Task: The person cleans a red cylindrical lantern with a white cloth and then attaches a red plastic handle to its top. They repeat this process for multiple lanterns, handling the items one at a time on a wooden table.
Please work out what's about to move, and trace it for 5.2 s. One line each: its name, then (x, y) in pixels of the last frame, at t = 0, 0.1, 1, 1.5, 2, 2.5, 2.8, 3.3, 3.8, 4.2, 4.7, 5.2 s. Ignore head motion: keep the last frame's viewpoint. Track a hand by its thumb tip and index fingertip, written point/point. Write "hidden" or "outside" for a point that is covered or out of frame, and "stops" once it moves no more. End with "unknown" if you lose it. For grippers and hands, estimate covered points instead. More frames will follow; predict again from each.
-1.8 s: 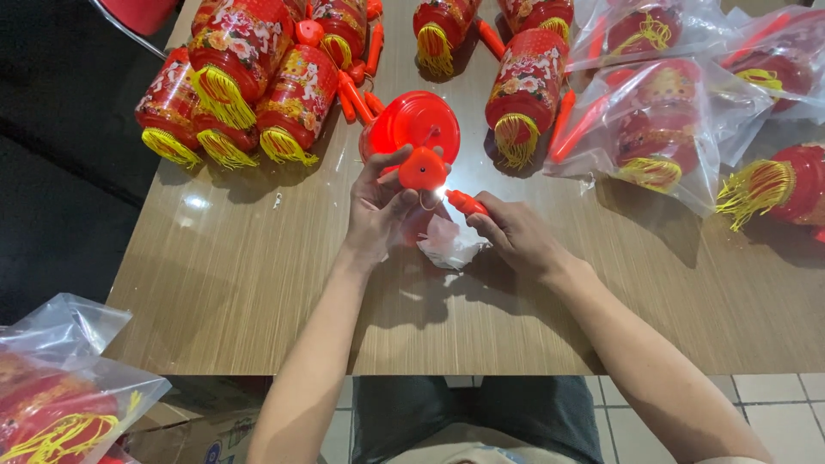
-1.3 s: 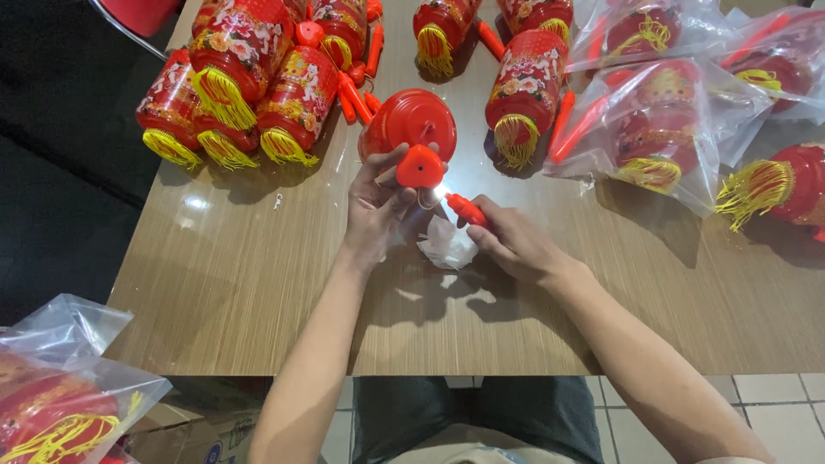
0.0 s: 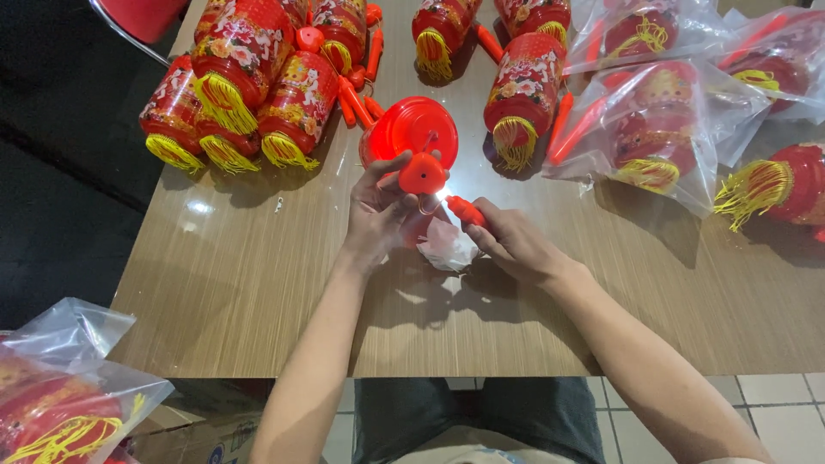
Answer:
red lantern with yellow tassel: (410, 139) (411, 140) (399, 160) (388, 156) stops
red plastic handle tube: (470, 214) (471, 215) (510, 195) (496, 214) (487, 208) (485, 206) (478, 203) (485, 205) (485, 199) (482, 201) stops
small red handle cap: (454, 202) (454, 204) (474, 187) (457, 215) (454, 210) (451, 206) stops
left hand: (416, 202)/(404, 153) (416, 203)/(404, 154) (443, 223)/(427, 207) (467, 238)/(463, 190) (465, 218)/(458, 203) (467, 215)/(448, 209) (461, 215)/(446, 200) (464, 216)/(455, 203) (461, 210)/(449, 199) stops
right hand: (472, 225)/(467, 225) (471, 226)/(465, 226) (500, 206)/(506, 178) (480, 220)/(483, 202) (478, 219)/(481, 195) (477, 217)/(478, 196) (486, 202)/(482, 192) (476, 209)/(486, 195) (478, 208)/(483, 189) (477, 209)/(482, 191) (474, 205)/(479, 188) (488, 197)/(480, 203)

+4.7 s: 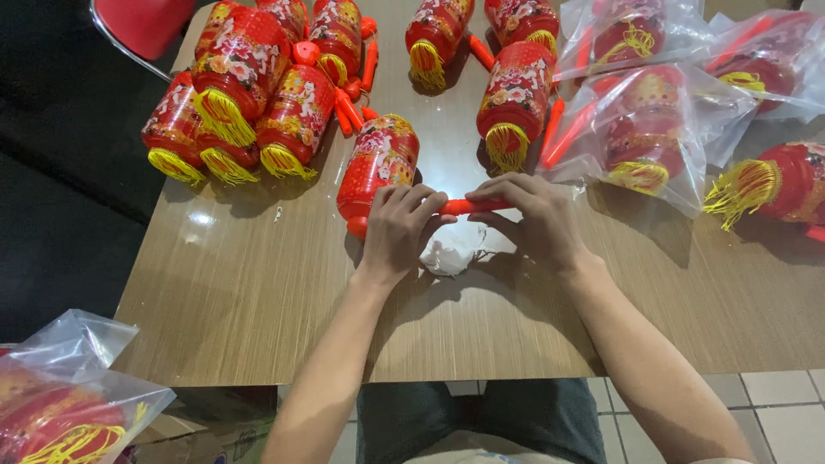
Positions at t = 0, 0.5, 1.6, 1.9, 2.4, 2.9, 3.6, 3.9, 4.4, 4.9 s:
red plastic handle tube: (474, 205) (472, 211) (432, 194) (398, 180) (424, 190) (451, 197) (512, 182) (505, 175) (491, 202) (492, 209)
small red handle cap: (441, 206) (444, 210) (455, 231) (455, 231) (455, 231) (455, 231) (451, 229) (444, 205) (442, 203) (449, 210)
blue and white battery: hidden hidden hidden (470, 190) (493, 259) stops
blue and white battery: hidden hidden hidden hidden (524, 211) (518, 251) stops
left hand: (454, 215)/(448, 201) (457, 215)/(448, 208) (424, 196)/(416, 170) (378, 187)/(370, 163) (414, 194)/(400, 169) (440, 211)/(427, 193) (468, 231)/(455, 201) (456, 215)/(453, 197) (456, 212)/(455, 191) (459, 216)/(464, 199)
right hand: (468, 212)/(472, 195) (482, 203)/(474, 209) (476, 192)/(458, 190) (484, 188)/(483, 181) (504, 208)/(502, 207) (510, 248)/(514, 239) (507, 189)/(504, 150) (500, 189)/(503, 164) (486, 210)/(478, 191) (481, 210)/(481, 193)

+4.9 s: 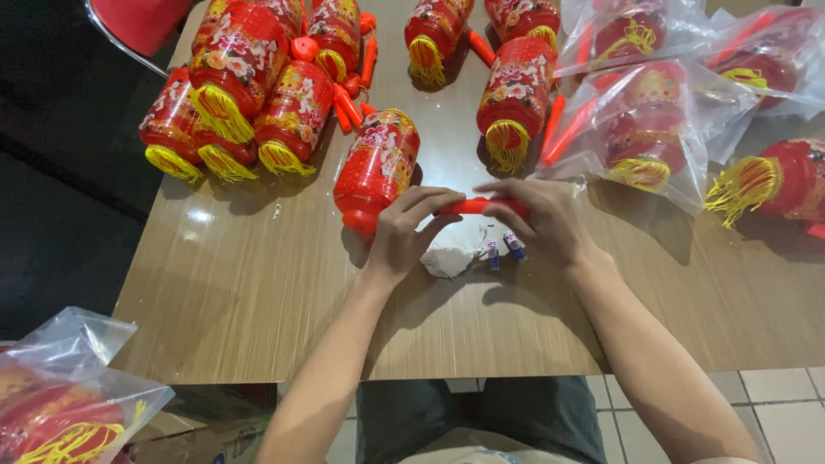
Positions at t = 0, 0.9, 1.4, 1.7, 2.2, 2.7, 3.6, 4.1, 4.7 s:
red lantern with yellow tassel: (376, 165) (376, 165) (376, 165) (376, 165) (376, 165) (394, 168) (411, 108) (424, 96) (442, 84)
red plastic handle tube: (492, 206) (490, 201) (484, 203) (491, 204) (485, 207) (491, 214) (453, 87) (466, 90) (482, 93)
left hand: (459, 213)/(464, 196) (456, 210)/(457, 193) (456, 209)/(459, 192) (457, 207)/(459, 190) (456, 213)/(459, 197) (319, 173)/(337, 128) (405, 89)/(385, 107) (439, 78)/(406, 91) (452, 58)/(403, 48)
right hand: (482, 207)/(482, 190) (476, 218)/(488, 175) (486, 199)/(494, 198) (481, 211)/(488, 190) (482, 210)/(483, 199) (493, 216)/(486, 215) (441, 103)/(454, 83) (452, 94)/(466, 100) (468, 97)/(508, 44)

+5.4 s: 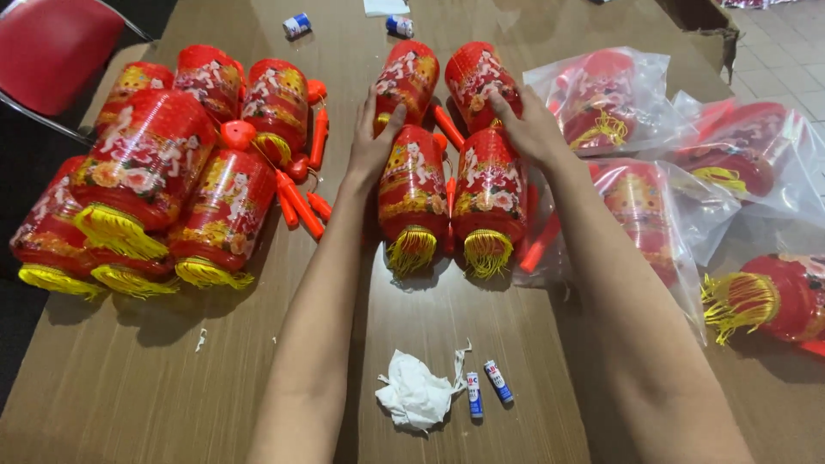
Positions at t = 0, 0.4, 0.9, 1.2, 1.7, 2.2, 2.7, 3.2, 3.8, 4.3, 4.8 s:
red lantern with yellow tassel: (412, 191) (412, 191) (404, 204) stops
white cloth: (416, 391) (416, 391) (416, 391) (416, 391) (416, 391) (416, 391) (416, 391) (409, 373) (382, 299) (330, 330) (327, 381)
red lantern with yellow tassel: (146, 160) (146, 160) (146, 160) (146, 160) (304, 141) (314, 219) (344, 278) (352, 295) (362, 301) (374, 322) (379, 310)
red lantern with yellow tassel: (489, 193) (489, 193) (469, 192) (483, 200) stops
red lantern with yellow tassel: (482, 85) (479, 81) (470, 101) stops
left hand: (402, 106)/(370, 84) (396, 80)/(396, 80) (408, 165)/(374, 146) (282, 182)/(224, 165) (324, 196)/(238, 152) (294, 372)/(265, 294) (310, 340)/(318, 263) (322, 348)/(314, 275) (334, 355)/(328, 273) (299, 313)/(352, 283) (306, 312)/(366, 295)
right hand: (489, 90)/(505, 79) (477, 100)/(509, 70) (441, 210)/(466, 157) (409, 225)/(421, 191) (390, 197)/(400, 180) (406, 217)/(399, 187) (431, 286)/(428, 262) (398, 342)/(441, 325) (422, 281)/(395, 260) (343, 354)/(312, 346) (325, 438)/(308, 357)

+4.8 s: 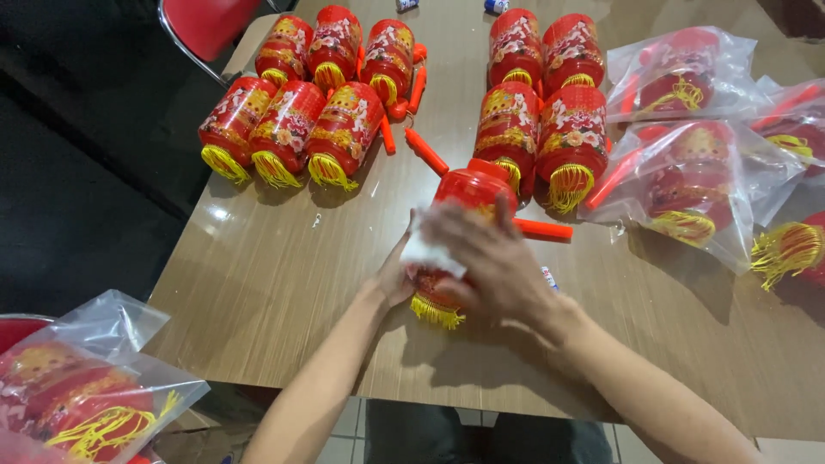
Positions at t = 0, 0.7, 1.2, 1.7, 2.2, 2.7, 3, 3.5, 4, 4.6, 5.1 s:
white cloth: (433, 245) (500, 199) (451, 240) (433, 257) (476, 225) (488, 210) (466, 242) (499, 205) (449, 234) (446, 284) (467, 218)
red lantern with yellow tassel: (460, 232) (450, 235) (435, 224) (407, 218) (426, 222) (443, 252) (414, 218) (442, 245) (430, 221) (391, 213) (418, 234)
red plastic handle tube: (539, 231) (539, 231) (502, 196) (507, 196) (520, 196) (538, 197) (555, 197) hidden hidden (498, 194) hidden
left hand: (409, 211)/(453, 215) (415, 216)/(458, 220) (401, 214)/(431, 210) (371, 196)/(415, 192) (388, 201)/(420, 197) (403, 204)/(442, 214) (378, 191)/(418, 202) (411, 213)/(449, 215) (366, 181)/(401, 187) (346, 203)/(389, 184) (376, 200)/(428, 189)
right hand: (423, 292)/(419, 229) (478, 250)/(502, 166) (439, 309)/(446, 227) (418, 324)/(431, 246) (446, 293)/(453, 233) (462, 283)/(489, 198) (435, 304)/(436, 250) (462, 265)/(483, 199) (430, 300)/(441, 228) (441, 281)/(454, 296) (478, 225)/(488, 184)

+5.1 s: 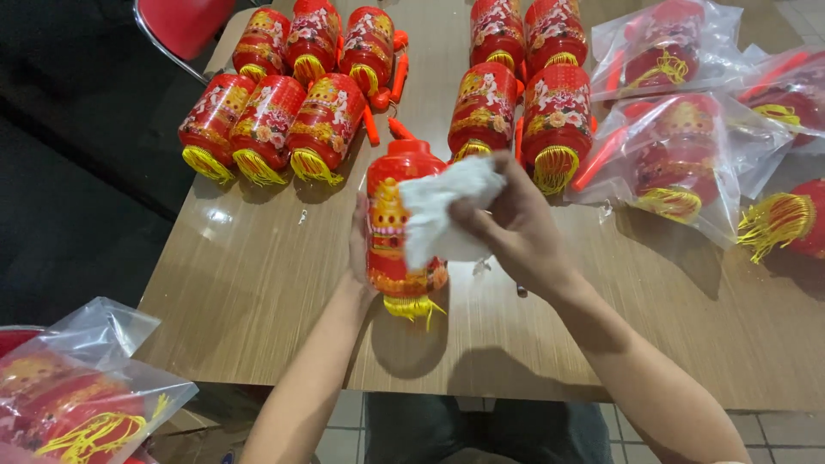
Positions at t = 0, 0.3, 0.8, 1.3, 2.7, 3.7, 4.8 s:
white cloth: (445, 206) (424, 188) (445, 183) (416, 224) (469, 214) (485, 193) (413, 284)
red lantern with yellow tassel: (405, 226) (406, 220) (418, 233) (421, 222) (435, 242) (439, 236) (400, 205)
left hand: (358, 193)/(411, 179) (358, 193)/(418, 184) (375, 200)/(432, 198) (380, 193)/(428, 207) (399, 202)/(449, 207) (400, 196)/(427, 189) (355, 209)/(383, 187)
right hand: (456, 213)/(464, 171) (434, 210)/(424, 191) (457, 191)/(450, 173) (411, 280)/(384, 234) (428, 280)/(404, 270) (473, 206)/(479, 167) (411, 261)/(415, 250)

